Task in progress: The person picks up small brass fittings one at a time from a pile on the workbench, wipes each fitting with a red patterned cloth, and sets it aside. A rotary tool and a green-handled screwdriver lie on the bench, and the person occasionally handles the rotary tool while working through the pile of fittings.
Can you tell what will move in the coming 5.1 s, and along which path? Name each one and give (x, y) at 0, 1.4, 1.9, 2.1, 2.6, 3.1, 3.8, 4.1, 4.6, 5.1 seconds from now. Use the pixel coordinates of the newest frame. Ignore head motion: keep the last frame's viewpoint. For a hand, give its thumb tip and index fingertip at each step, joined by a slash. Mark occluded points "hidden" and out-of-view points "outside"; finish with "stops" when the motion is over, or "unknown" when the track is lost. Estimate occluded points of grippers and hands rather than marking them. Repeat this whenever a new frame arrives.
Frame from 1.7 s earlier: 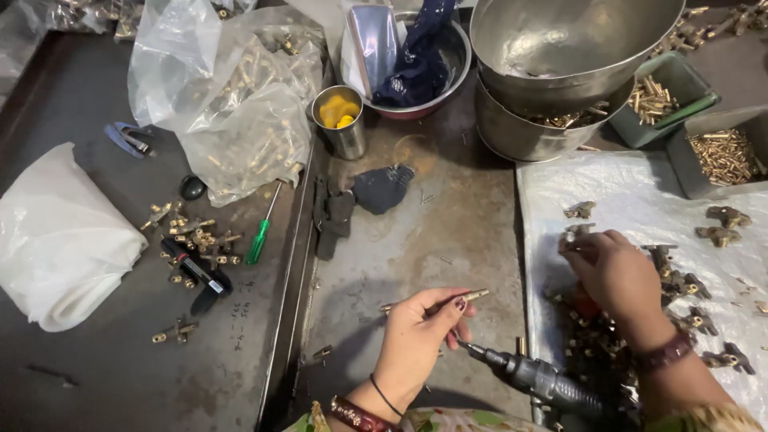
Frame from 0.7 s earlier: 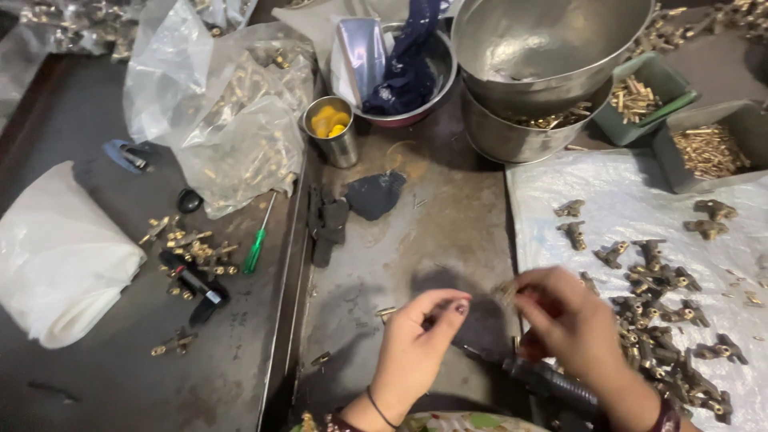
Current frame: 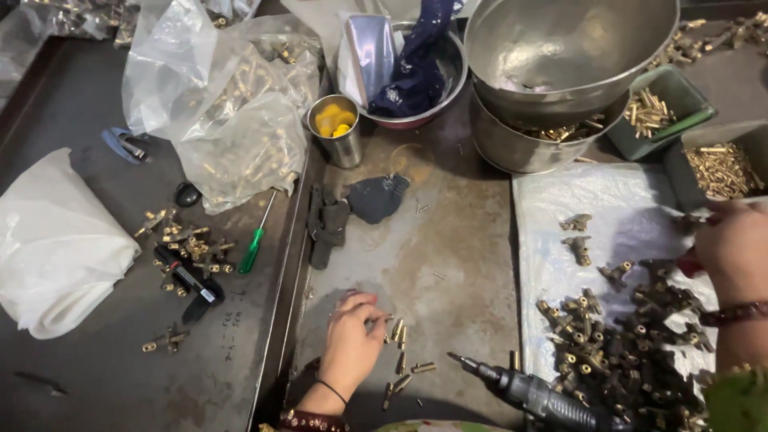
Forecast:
red patterned cloth: (689, 262) (597, 325) (530, 366) (512, 366) hidden hidden (602, 293) (625, 291) (638, 346) (606, 354)
brass flanged fitting: hidden (548, 257) (488, 313) (480, 319) hidden hidden hidden hidden hidden hidden
brass flanged fitting: hidden hidden hidden hidden hidden hidden hidden (621, 224) (626, 281) (566, 284)
left hand: (380, 320)/(379, 316) (425, 321)/(427, 291) (477, 337)/(484, 312) (479, 343)/(492, 314) (462, 306)/(468, 299) (463, 318)/(470, 310) (496, 312)/(501, 302) (553, 288)/(549, 285) (555, 281)/(550, 278) (539, 282)/(547, 268)
right hand: (700, 233)/(699, 217) (575, 262)/(560, 255) (503, 334)/(492, 306) (493, 332)/(485, 310) (551, 259)/(541, 245) (579, 274)/(577, 263) (574, 252)/(595, 252) (620, 235)/(623, 237) (632, 293)/(645, 283) (577, 301)/(580, 282)

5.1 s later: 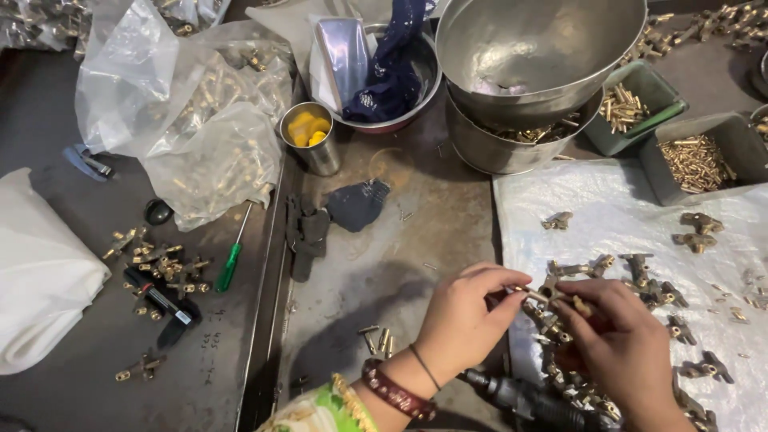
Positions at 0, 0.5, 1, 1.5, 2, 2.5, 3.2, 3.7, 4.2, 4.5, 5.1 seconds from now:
red patterned cloth: (591, 361) (552, 376) (564, 352) (560, 365) (556, 376) (573, 329) (592, 276) (540, 316) (560, 290) (551, 288) (526, 337)
brass flanged fitting: (557, 221) (557, 221) (557, 221) (557, 221) (557, 221) (557, 221) (557, 221) (473, 291) (463, 300) (465, 307) (482, 320)
brass flanged fitting: (548, 292) (523, 318) (519, 328) (509, 318) (509, 317) (559, 244) hidden hidden hidden hidden hidden
left hand: (521, 295)/(527, 280) (508, 328)/(506, 317) (515, 359)/(523, 317) (492, 318)/(500, 309) (499, 326)/(508, 308) (477, 307)/(483, 297) (478, 316)/(484, 307) (482, 306)/(466, 264) (467, 307)/(460, 295) (471, 312)/(472, 295) (473, 337)/(481, 304)
right hand: (561, 309)/(563, 289) (543, 334)/(543, 314) (531, 344)/(527, 325) (523, 336)/(529, 314) (524, 319)/(517, 314) (563, 254)/(566, 242) (577, 225)/(565, 214) (505, 279)/(501, 254) (536, 243)/(541, 239) (531, 247)/(536, 236) (497, 333)/(498, 316)

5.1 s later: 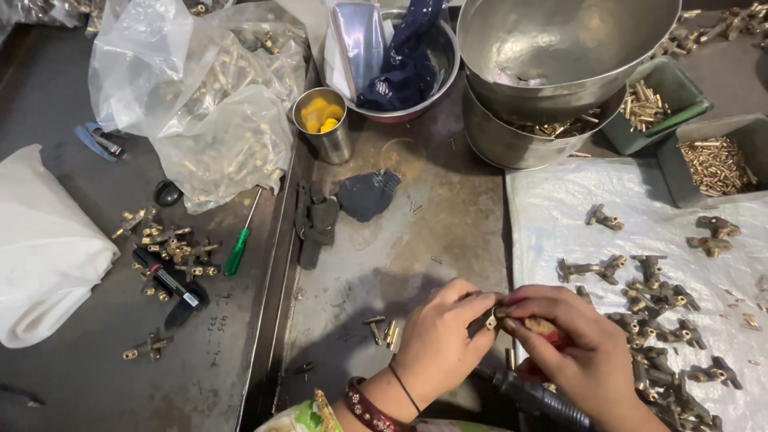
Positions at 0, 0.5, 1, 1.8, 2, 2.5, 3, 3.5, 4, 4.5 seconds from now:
red patterned cloth: (544, 334) (531, 346) (564, 347) (609, 349) (615, 344) (628, 334) (602, 300) (594, 361) (593, 342) (663, 323)
brass flanged fitting: (494, 316) (494, 315) (491, 319) (485, 330) (485, 328) (475, 325) (466, 323) (475, 326) (469, 327) (463, 321)
left hand: (489, 332)/(499, 299) (488, 330)/(497, 298) (486, 334)/(495, 304) (491, 343)/(490, 323) (492, 342)/(492, 322) (485, 339)/(488, 320) (473, 332)/(474, 314) (480, 336)/(484, 319) (476, 338)/(479, 321) (470, 335)/(471, 319)
right hand: (514, 329)/(515, 312) (518, 343)/(510, 320) (504, 350)/(501, 318) (594, 293)/(603, 281) (529, 347)/(539, 346) (609, 284)/(601, 262) (587, 240)/(588, 223) (550, 308)/(551, 298) (562, 295)/(564, 295) (651, 267)/(666, 266)

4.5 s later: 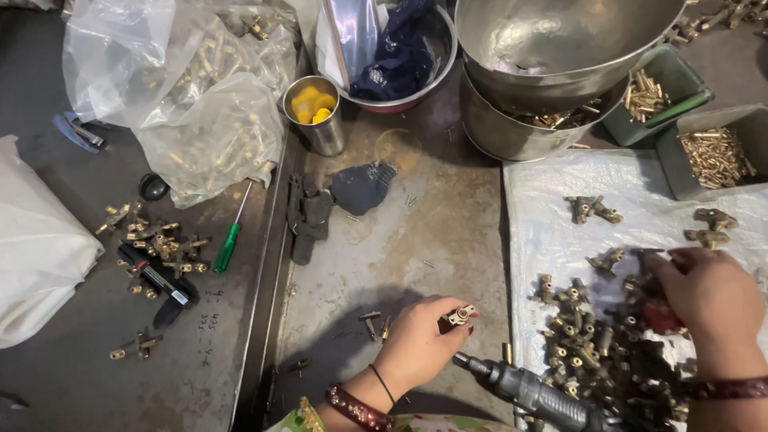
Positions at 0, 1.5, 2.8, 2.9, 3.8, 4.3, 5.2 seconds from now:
red patterned cloth: (660, 314) (660, 317) (696, 333) (706, 336) (691, 353) (707, 372) (589, 402)
right hand: (649, 259)/(664, 257) (655, 262)/(654, 248) (677, 280)/(681, 267) (691, 280)/(696, 267) (673, 299)/(666, 292) (689, 312)/(684, 293) (558, 327)/(555, 315)

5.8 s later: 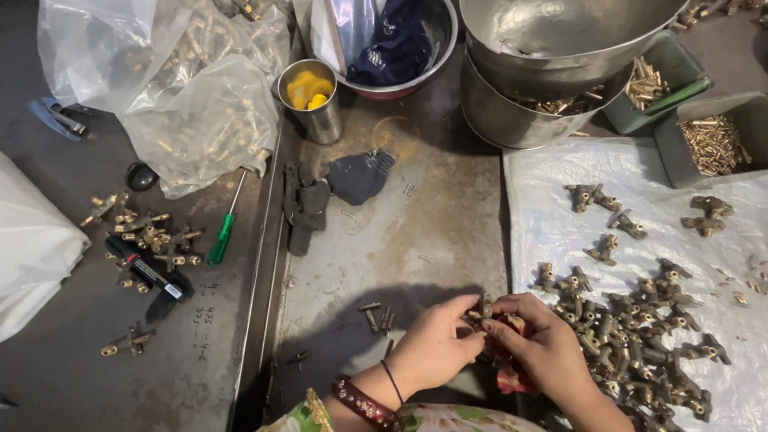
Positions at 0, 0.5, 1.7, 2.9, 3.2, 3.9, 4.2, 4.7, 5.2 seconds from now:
red patterned cloth: (512, 374) (581, 279) (547, 275) (488, 383) (479, 384) (476, 386) (477, 387) (479, 393) (475, 380)
brass flanged fitting: (480, 312) (575, 204) hidden hidden hidden hidden hidden hidden hidden
brass flanged fitting: hidden hidden hidden (467, 337) (462, 341) (458, 344) (458, 343) (430, 325) (398, 325)
left hand: (480, 337)/(479, 300) (476, 335)/(480, 303) (463, 326)/(469, 305) (468, 358)/(465, 290) (463, 364)/(472, 316) (460, 367)/(471, 319) (461, 368)/(472, 320) (437, 352)/(444, 309) (406, 343)/(404, 308)
right hand: (492, 326)/(493, 314) (578, 229)/(586, 208) (524, 230)/(527, 219) (465, 349)/(464, 328) (462, 347)/(458, 324) (463, 352)/(456, 330) (460, 351)/(456, 327) (444, 364)/(441, 346) (477, 403)/(461, 386)

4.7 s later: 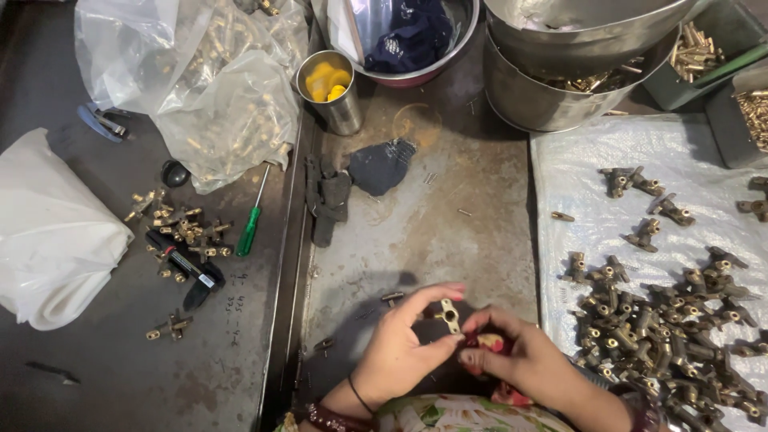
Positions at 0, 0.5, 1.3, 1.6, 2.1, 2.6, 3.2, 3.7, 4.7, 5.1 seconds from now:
red patterned cloth: (504, 386) (498, 373) (499, 365) (502, 363) (503, 363) (492, 354) (481, 296) (479, 294) (384, 292) (453, 311)
green-handled screwdriver: (256, 214) (256, 214) (256, 214) (256, 214) (256, 214) (256, 214) (256, 214) (264, 212) (481, 308) (517, 296)
brass flanged fitting: (449, 316) (418, 315) (415, 314) (415, 314) (421, 318) (432, 317) hidden hidden hidden hidden
left hand: (456, 343)/(463, 301) (426, 333)/(424, 298) (420, 328)/(415, 295) (420, 329)/(418, 298) (429, 335)/(426, 300) (440, 338)/(436, 297) (457, 259)/(471, 252) (268, 207)/(251, 202) (373, 284)/(367, 278) (430, 289)/(432, 298)
right hand: (467, 355)/(466, 337) (500, 397)/(484, 378) (488, 374)/(490, 362) (495, 375)/(489, 357) (498, 375)/(491, 357) (486, 357)/(490, 351) (481, 322)/(483, 300) (493, 292)/(490, 280) (475, 317)/(466, 309) (483, 315)/(485, 301)

